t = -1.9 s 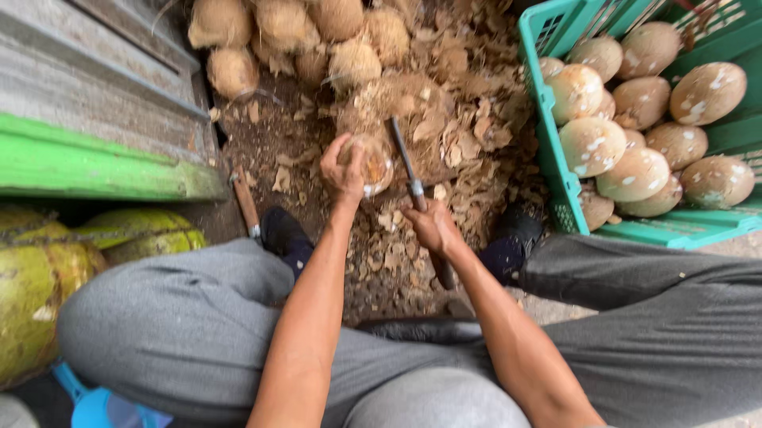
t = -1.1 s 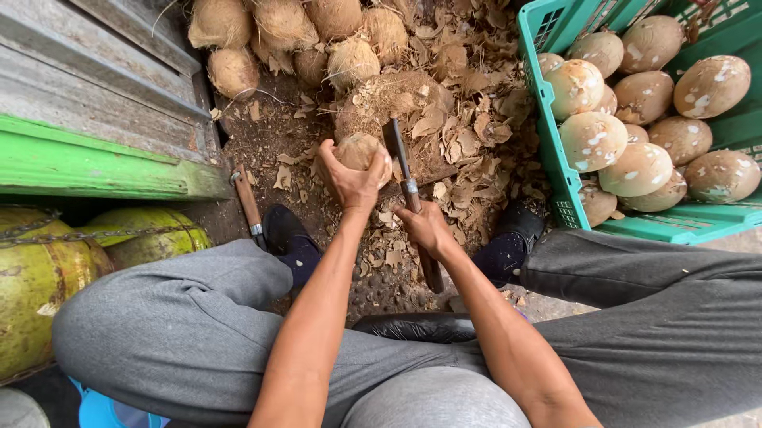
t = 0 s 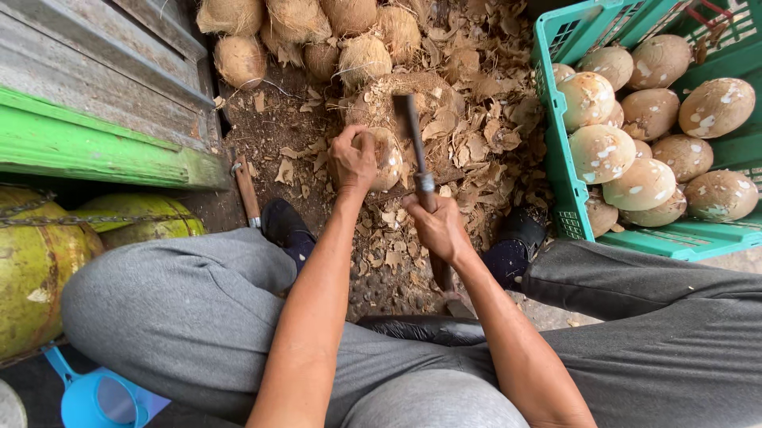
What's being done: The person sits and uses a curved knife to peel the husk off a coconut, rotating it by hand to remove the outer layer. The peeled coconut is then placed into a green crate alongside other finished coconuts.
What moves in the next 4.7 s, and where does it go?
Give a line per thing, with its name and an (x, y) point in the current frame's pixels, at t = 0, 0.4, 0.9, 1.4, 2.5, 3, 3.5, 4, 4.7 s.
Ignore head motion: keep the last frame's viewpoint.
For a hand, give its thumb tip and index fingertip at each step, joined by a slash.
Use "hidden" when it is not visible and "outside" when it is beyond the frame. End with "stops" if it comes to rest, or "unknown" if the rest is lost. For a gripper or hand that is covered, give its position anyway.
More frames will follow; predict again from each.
broad-bladed knife with dark wooden handle: (424, 181) (426, 183) (418, 186) (423, 191) (427, 180) (427, 181) (429, 172) stops
left hand: (364, 125)/(370, 132) (371, 126)/(373, 137) (362, 139)/(365, 145) (374, 125)/(377, 133) (339, 138)/(346, 145) (356, 144)/(354, 140) (356, 142)/(350, 143) (355, 146)/(346, 143) (368, 146)/(350, 143)

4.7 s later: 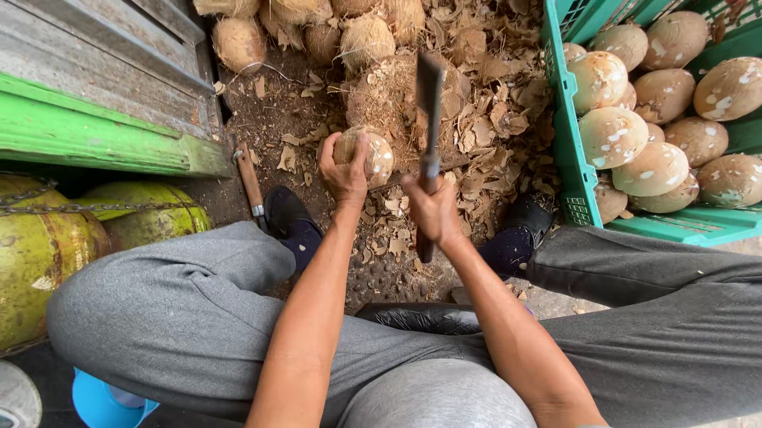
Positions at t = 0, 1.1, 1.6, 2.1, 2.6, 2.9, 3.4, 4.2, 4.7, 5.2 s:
partly peeled coconut with white spots: (363, 156) (364, 153) (361, 151) (362, 149) (362, 149) (369, 147) (364, 146) (366, 145) (368, 151) (384, 145)
broad-bladed knife with dark wooden handle: (430, 160) (417, 171) (436, 167) (415, 174) (419, 175) (431, 157) (427, 168) (432, 152) (429, 166) (445, 154)
left hand: (361, 136)/(343, 133) (356, 132)/(344, 148) (346, 124)/(344, 137) (347, 122)/(342, 131) (347, 123)/(341, 131) (359, 125)/(350, 129) (346, 116)/(340, 142) (352, 124)/(345, 138) (385, 134)/(358, 123) (369, 110)/(376, 123)
right hand: (406, 180)/(415, 197) (403, 190)/(413, 204) (426, 192)/(435, 205) (401, 194)/(413, 212) (413, 196)/(424, 208) (413, 179)/(429, 199) (414, 188)/(420, 198) (412, 173)/(423, 191) (421, 192)/(427, 197) (427, 176)/(437, 195)

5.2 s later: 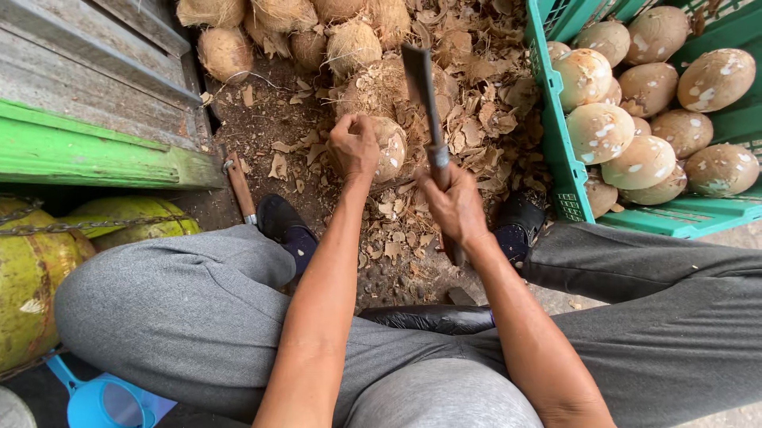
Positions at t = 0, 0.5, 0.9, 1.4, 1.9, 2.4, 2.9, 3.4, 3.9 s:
partly peeled coconut with white spots: (376, 149) (372, 148) (371, 148) (370, 149) (363, 152) stops
broad-bladed knife with dark wooden handle: (437, 155) (420, 171) (418, 166) (421, 161) (428, 160) (416, 169) (417, 169) (404, 178) (434, 160)
left hand: (360, 115)/(368, 127) (360, 116)/(365, 128) (359, 115)/(364, 119) (353, 119)/(360, 131) (341, 114)/(350, 128) (353, 119)/(345, 127) (350, 127)/(343, 127) (346, 125)/(342, 123) (350, 116)/(347, 125)
right hand: (420, 177)/(431, 196) (405, 189)/(418, 206) (402, 185)/(409, 202) (406, 185)/(414, 205) (411, 178)/(410, 192) (402, 184)/(412, 203) (405, 195)/(419, 212) (396, 196)/(411, 209) (420, 181)/(427, 192)

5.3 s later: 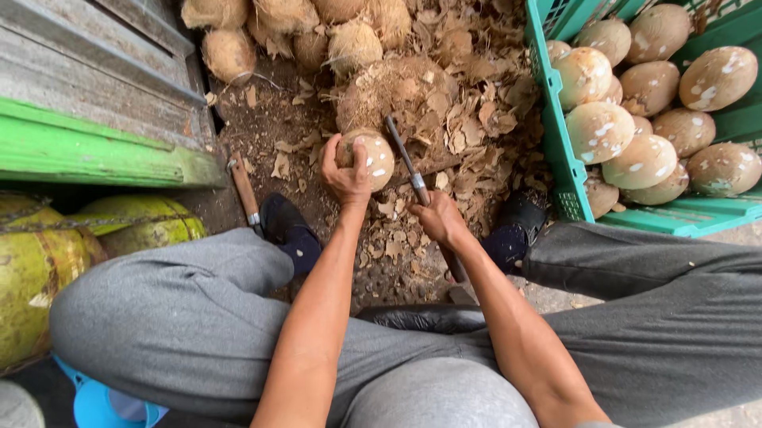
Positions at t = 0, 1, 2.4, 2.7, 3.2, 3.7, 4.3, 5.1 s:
broad-bladed knife with dark wooden handle: (417, 182) (408, 193) (417, 176) (408, 182) (427, 174) (422, 181) (428, 164) (429, 173)
left hand: (355, 148)/(339, 139) (355, 145)/(340, 138) (349, 136)/(338, 140) (343, 131)/(335, 136) (349, 128)/(335, 152) (335, 124)/(339, 142) (348, 126)/(349, 140) (352, 122)/(357, 137)
right hand: (409, 209)/(421, 221) (403, 213)/(413, 224) (406, 201)/(421, 215) (400, 204)/(409, 215) (416, 194)/(430, 200) (419, 198)/(432, 202) (414, 184)/(420, 191) (411, 173)/(416, 188)

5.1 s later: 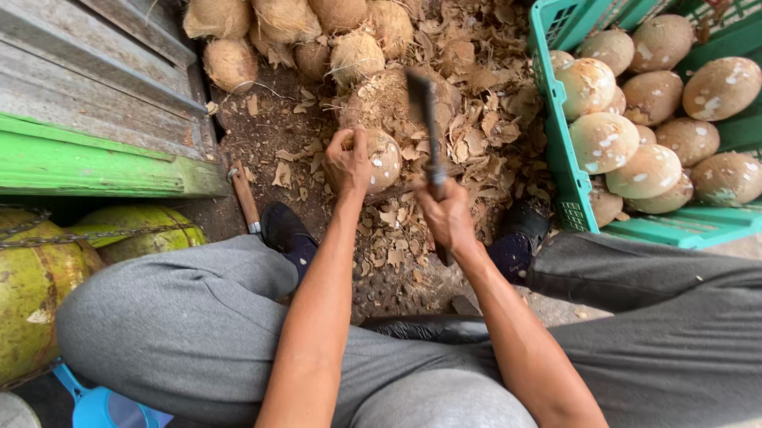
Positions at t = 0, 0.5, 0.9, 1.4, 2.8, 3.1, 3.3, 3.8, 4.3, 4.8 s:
broad-bladed knife with dark wooden handle: (436, 172) (426, 162) (419, 183) (419, 180) (423, 176) (409, 185) (425, 173) (423, 173) (433, 167) (427, 173)
left hand: (358, 121)/(363, 136) (358, 120)/(362, 135) (360, 123)/(356, 130) (352, 132)/(354, 146) (350, 141)/(345, 152) (351, 133)/(347, 146) (357, 130)/(356, 142) (352, 136)/(351, 148) (347, 137)/(342, 149) (341, 136)/(341, 151)
right hand: (417, 172)/(422, 187) (408, 175)/(419, 196) (409, 190)/(421, 206) (414, 192)/(415, 208) (407, 189)/(421, 209) (397, 203)/(412, 218) (411, 191)/(424, 208) (413, 197)/(425, 213) (420, 189)/(427, 203) (415, 192)/(428, 207)

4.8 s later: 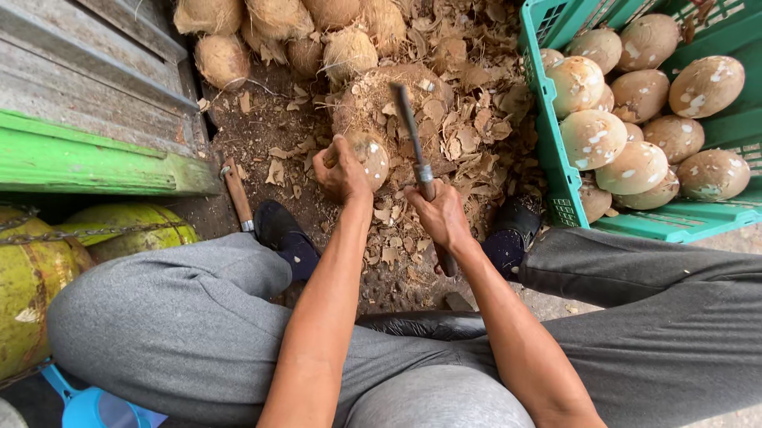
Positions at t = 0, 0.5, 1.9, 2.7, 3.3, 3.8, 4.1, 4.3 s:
broad-bladed knife with dark wooden handle: (424, 174) (418, 177) (411, 189) (423, 169) (425, 173) (446, 151) (420, 171) (407, 188)
left hand: (338, 135)/(338, 150) (335, 136)/(337, 153) (328, 127)/(330, 145) (334, 134)/(332, 143) (338, 120)/(343, 134) (343, 124)/(346, 139) (341, 125)/(353, 143) (343, 123)/(358, 140)
right hand: (412, 193)/(425, 207) (410, 201)/(422, 212) (404, 206)/(418, 216) (406, 193)/(418, 209) (413, 191)/(418, 204) (415, 174)/(420, 197) (398, 184)/(411, 202) (390, 194)/(397, 211)

